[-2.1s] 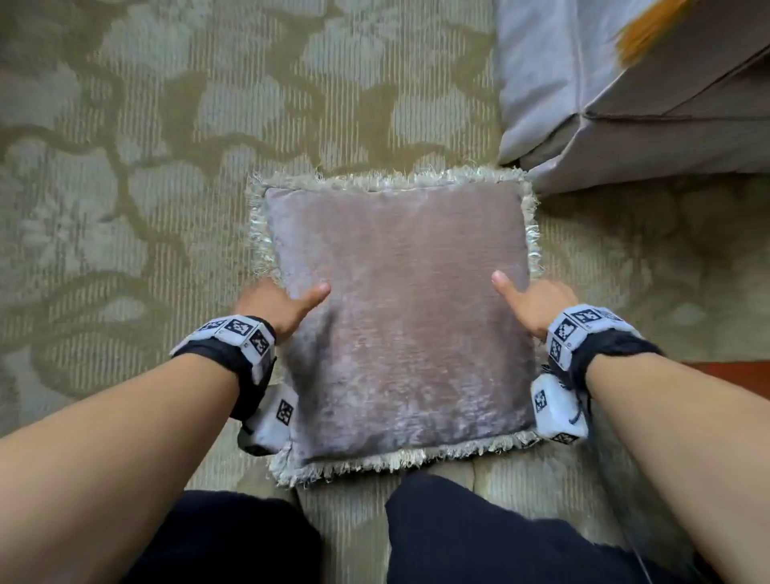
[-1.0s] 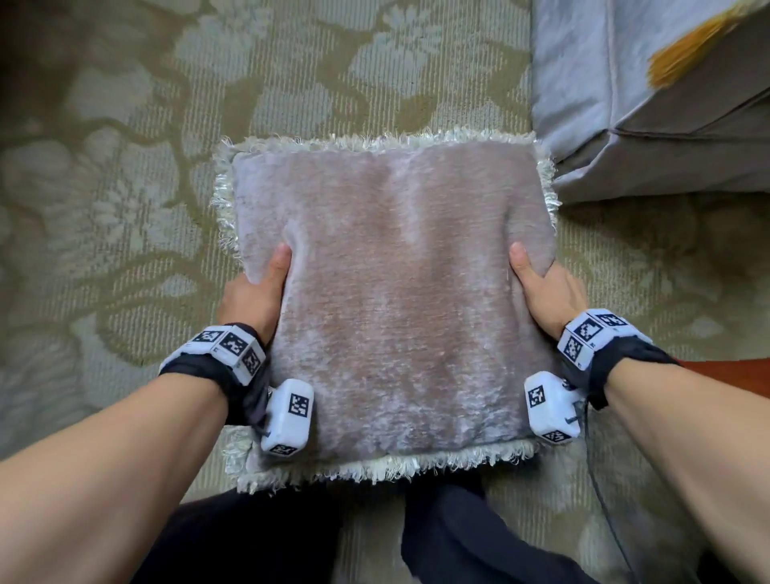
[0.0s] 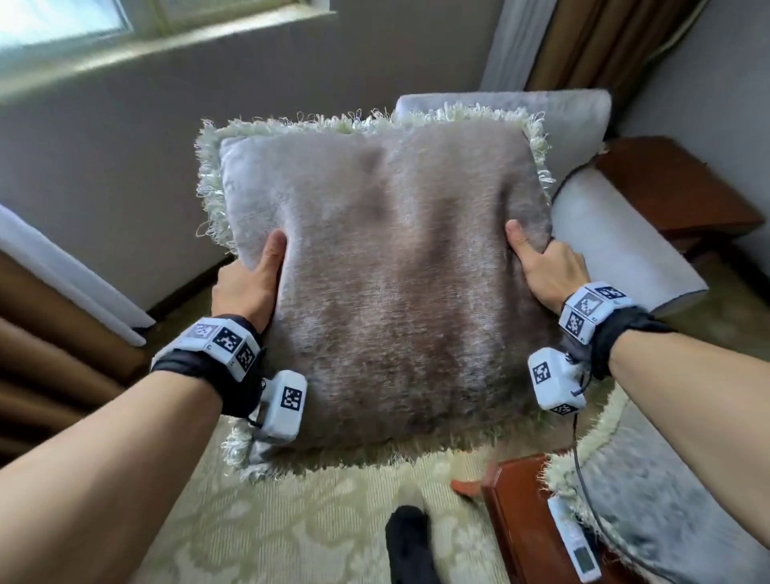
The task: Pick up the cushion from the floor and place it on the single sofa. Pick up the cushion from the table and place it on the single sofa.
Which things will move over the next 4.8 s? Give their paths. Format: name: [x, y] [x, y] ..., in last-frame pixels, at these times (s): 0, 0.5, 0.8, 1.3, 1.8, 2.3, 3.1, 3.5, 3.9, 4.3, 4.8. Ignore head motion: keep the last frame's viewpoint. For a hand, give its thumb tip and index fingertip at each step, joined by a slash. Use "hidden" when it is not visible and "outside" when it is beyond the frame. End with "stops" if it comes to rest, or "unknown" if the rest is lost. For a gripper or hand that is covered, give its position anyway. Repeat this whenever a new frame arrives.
pinkish velvet fringed cushion: [391, 289] [523, 171] [544, 153] [561, 126] [581, 130] [577, 133] [521, 176] [530, 166] [544, 150] [544, 150] hidden
left hand: [278, 224]/[274, 268] [425, 112]/[397, 159] [475, 89]/[440, 143] [494, 99]/[476, 129] [525, 116]/[511, 136] [533, 131]/[512, 153] [486, 193]/[469, 201] [495, 184]/[475, 197] [554, 171]/[542, 176] [670, 148]/[660, 150] outside
right hand: [511, 219]/[525, 256] [640, 100]/[625, 158] [650, 107]/[655, 154] [652, 87]/[656, 132] [626, 116]/[626, 140] [609, 131]/[603, 158] [550, 186]/[553, 193] [559, 178]/[566, 189] [606, 169]/[614, 180] [726, 158]/[737, 176] outside

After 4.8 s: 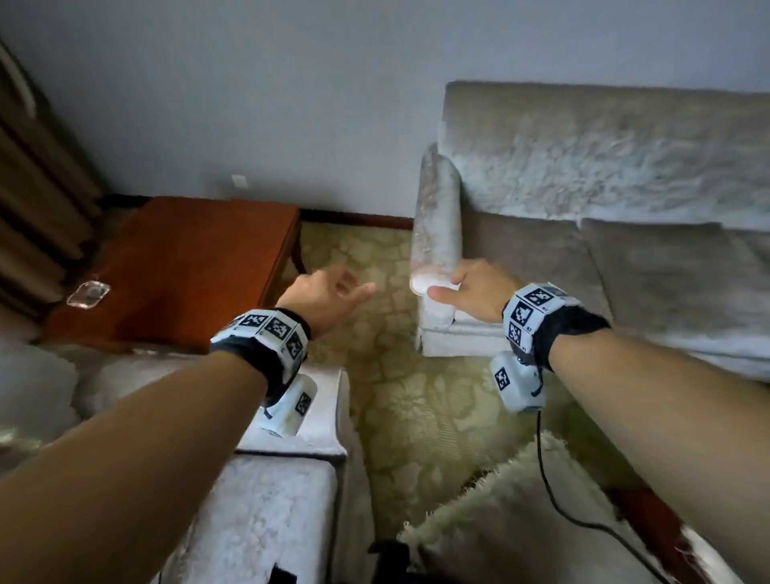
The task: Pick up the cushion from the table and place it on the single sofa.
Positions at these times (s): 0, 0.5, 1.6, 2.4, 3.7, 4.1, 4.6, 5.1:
mottled velvet fringed cushion: [529, 530] [529, 530] [529, 530] outside [629, 214] [649, 174] [600, 107] [606, 86]
left hand: [379, 282]/[359, 286] [656, 367]/[616, 365] [589, 518]/[553, 496] [544, 525]/[513, 503] [548, 197]/[507, 218] [553, 161]/[519, 174] [532, 112]/[500, 139] [538, 95]/[511, 115]
right hand: [425, 289]/[453, 298] [731, 410]/[755, 457] outside outside [759, 247]/[736, 311] outside/[765, 237] [717, 121]/[716, 182] [719, 85]/[726, 140]

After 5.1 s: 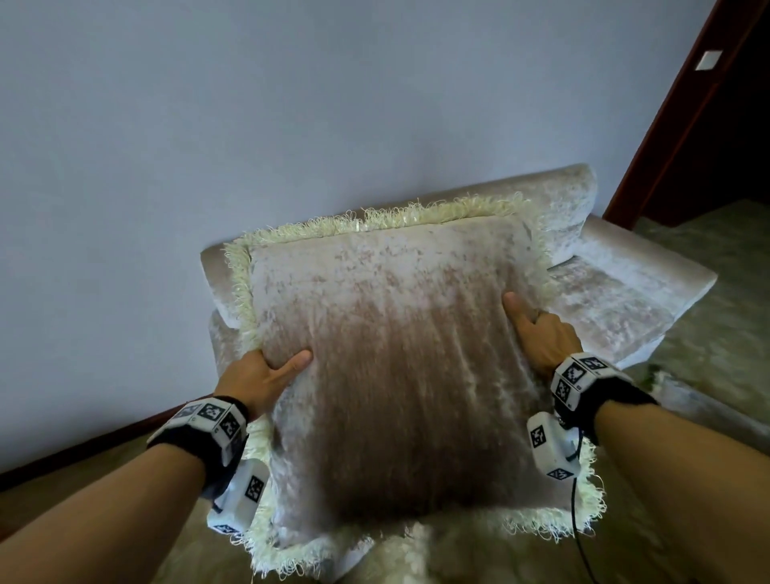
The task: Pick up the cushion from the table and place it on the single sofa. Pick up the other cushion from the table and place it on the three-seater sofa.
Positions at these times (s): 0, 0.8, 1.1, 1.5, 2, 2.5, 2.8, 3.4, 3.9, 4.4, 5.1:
mottled velvet fringed cushion: [407, 376] [429, 303] [393, 287] [372, 292] [360, 313] [351, 323] [353, 313] [439, 284] stops
left hand: [312, 349]/[287, 368] [367, 303]/[349, 324] [338, 290]/[319, 302] [329, 294]/[312, 306] [330, 324]/[310, 342] [324, 332]/[303, 351] [329, 329]/[302, 339] [441, 278]/[432, 277] [627, 313]/[614, 306] outside outside
right hand: [507, 290]/[529, 316] [479, 245]/[492, 271] [437, 233]/[453, 263] [412, 254]/[431, 275] [397, 291]/[409, 299] [387, 306]/[394, 311] [392, 292]/[406, 302] [495, 273]/[507, 282] [690, 326]/[703, 345] outside outside

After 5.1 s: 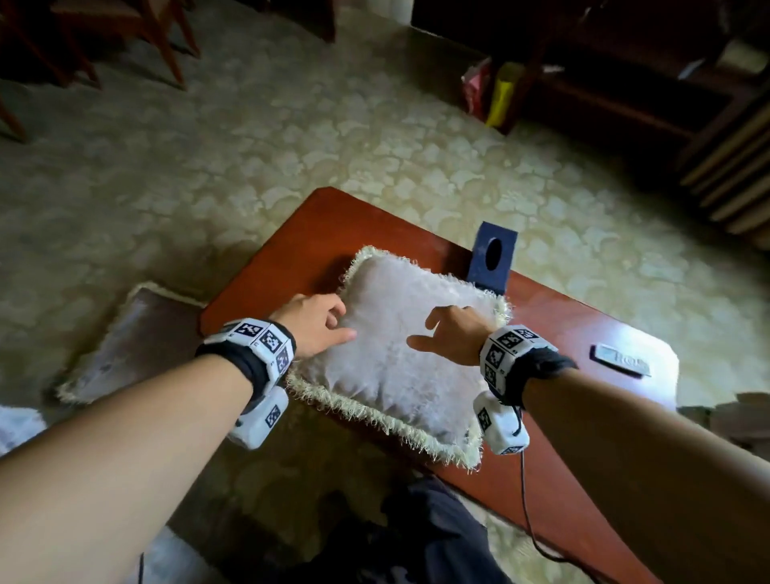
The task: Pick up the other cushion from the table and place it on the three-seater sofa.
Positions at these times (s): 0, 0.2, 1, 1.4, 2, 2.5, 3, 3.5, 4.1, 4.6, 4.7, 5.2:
plump beige fringed cushion: [397, 355] [397, 355] [405, 359] [408, 359] [378, 328] [209, 328] outside outside outside outside outside outside
left hand: [357, 329]/[345, 311] [377, 321]/[365, 308] [371, 324]/[343, 305] [379, 326]/[345, 316] [328, 327]/[293, 320] [111, 396]/[79, 406] outside outside outside outside outside outside
right hand: [405, 336]/[427, 326] [439, 335]/[460, 334] [449, 346]/[479, 372] [444, 350]/[459, 350] [407, 309]/[423, 306] [234, 304]/[277, 298] outside outside unknown

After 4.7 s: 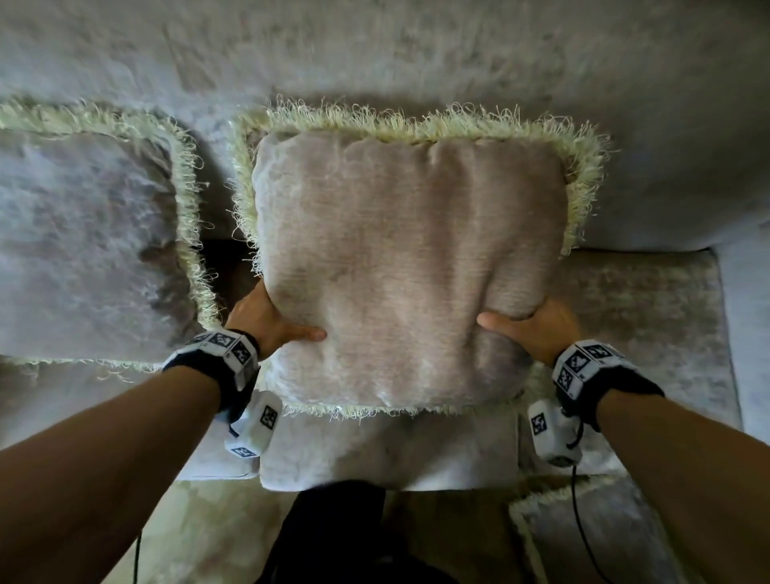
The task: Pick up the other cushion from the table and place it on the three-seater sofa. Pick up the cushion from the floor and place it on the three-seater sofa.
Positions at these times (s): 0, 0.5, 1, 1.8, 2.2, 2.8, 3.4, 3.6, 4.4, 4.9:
plump beige fringed cushion: [407, 271] [392, 243] [402, 245] stops
pinkish velvet fringed cushion: [592, 533] [592, 533] [592, 533] [592, 533] [592, 533] [592, 533] [592, 533] [592, 533] [592, 533] [597, 561]
left hand: [332, 333]/[291, 283] [339, 298]/[296, 262] [373, 251]/[346, 234] outside outside outside outside outside outside/[654, 545] [605, 547]/[585, 521]
right hand: [476, 319]/[505, 301] [449, 273]/[477, 264] [493, 279]/[516, 271] outside outside outside outside outside outside outside

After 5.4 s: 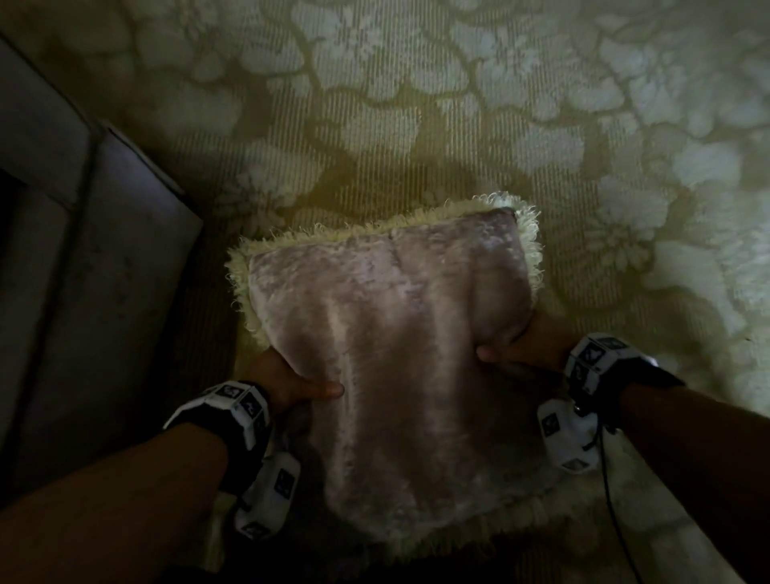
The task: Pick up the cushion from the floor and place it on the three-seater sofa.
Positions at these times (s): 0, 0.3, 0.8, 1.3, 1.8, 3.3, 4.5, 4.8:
pinkish velvet fringed cushion: [403, 367] [422, 288] hidden hidden hidden hidden hidden hidden
left hand: [347, 385]/[307, 348] [316, 365]/[264, 354] unknown
right hand: [472, 357]/[485, 333] [597, 313]/[590, 303] unknown

